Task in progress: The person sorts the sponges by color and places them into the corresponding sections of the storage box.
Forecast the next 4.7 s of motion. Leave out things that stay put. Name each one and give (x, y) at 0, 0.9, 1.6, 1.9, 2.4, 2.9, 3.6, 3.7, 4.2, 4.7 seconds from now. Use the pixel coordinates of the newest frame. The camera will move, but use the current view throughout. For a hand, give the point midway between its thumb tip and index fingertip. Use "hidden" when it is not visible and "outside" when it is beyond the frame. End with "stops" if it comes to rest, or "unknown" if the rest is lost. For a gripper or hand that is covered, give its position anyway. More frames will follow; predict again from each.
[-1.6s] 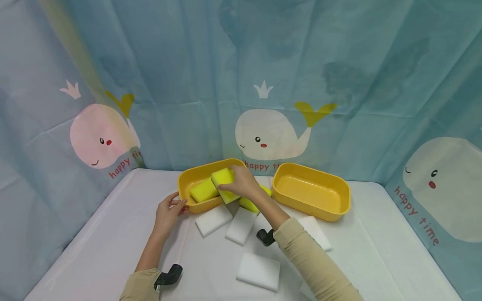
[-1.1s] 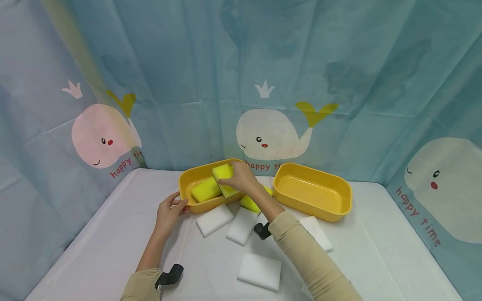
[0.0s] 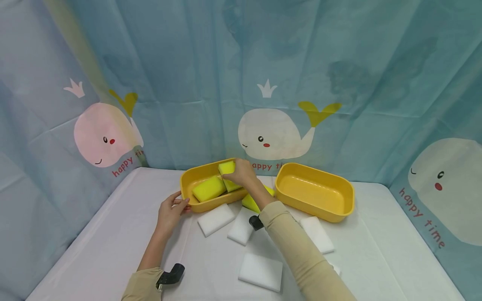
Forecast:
right hand: (223, 169) (227, 169) (229, 169) (231, 172) (235, 179) (244, 182) (248, 190) (248, 190) (246, 192) (246, 194)

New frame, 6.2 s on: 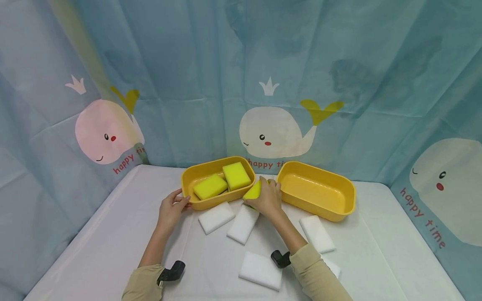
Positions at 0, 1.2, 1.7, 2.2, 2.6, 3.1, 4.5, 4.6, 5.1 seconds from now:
yellow sponge: (254, 193) (256, 190) (254, 189) (248, 187) (243, 184) (234, 182) (213, 180) (210, 179) (207, 178)
right hand: (248, 190) (250, 186) (248, 184) (242, 182) (236, 180) (228, 178) (203, 178) (201, 178) (197, 176)

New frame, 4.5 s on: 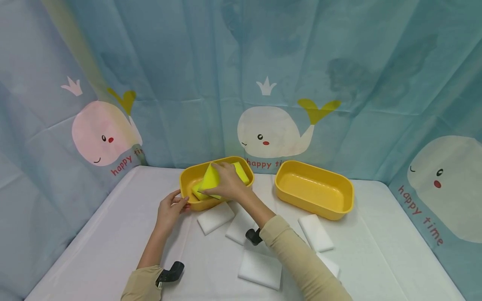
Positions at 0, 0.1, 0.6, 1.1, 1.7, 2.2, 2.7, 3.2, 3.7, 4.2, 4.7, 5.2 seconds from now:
right hand: (201, 179) (199, 178) (195, 177) (194, 177) (194, 179) (196, 178) (198, 177) (201, 178) (208, 177) (214, 179) (223, 184) (233, 188)

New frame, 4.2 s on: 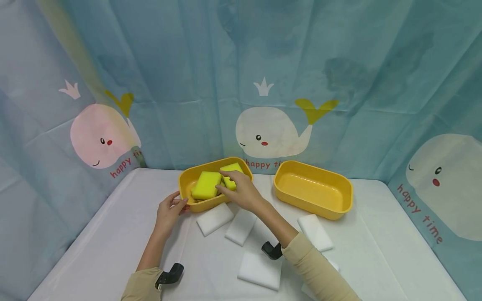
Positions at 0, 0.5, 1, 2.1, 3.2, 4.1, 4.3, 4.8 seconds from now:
right hand: (213, 180) (221, 185) (232, 189) (254, 194) (286, 193) (315, 190) (320, 190) (326, 189)

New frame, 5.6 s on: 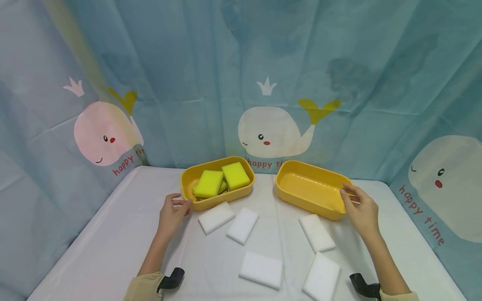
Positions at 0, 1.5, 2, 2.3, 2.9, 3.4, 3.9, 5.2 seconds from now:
white sponge: (216, 217) (216, 217) (217, 217) (218, 216) (217, 216) (219, 215) (218, 214) (224, 210)
left hand: (179, 199) (196, 219) (201, 223) (204, 225) (203, 224) (205, 223) (204, 222) (210, 217)
right hand: (341, 189) (353, 196) (351, 198) stops

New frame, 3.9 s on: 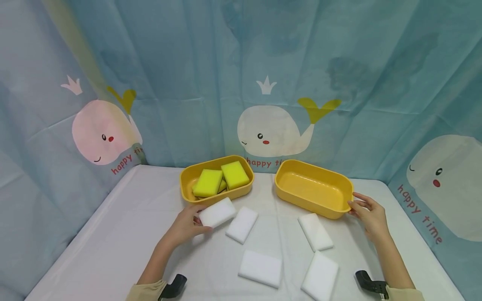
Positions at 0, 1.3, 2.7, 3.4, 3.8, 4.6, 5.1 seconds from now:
white sponge: (218, 213) (223, 210) (260, 185) (276, 182) (284, 180) (291, 177) (294, 175)
left hand: (204, 221) (210, 216) (251, 195) (267, 193) (276, 189) (283, 185) (286, 181)

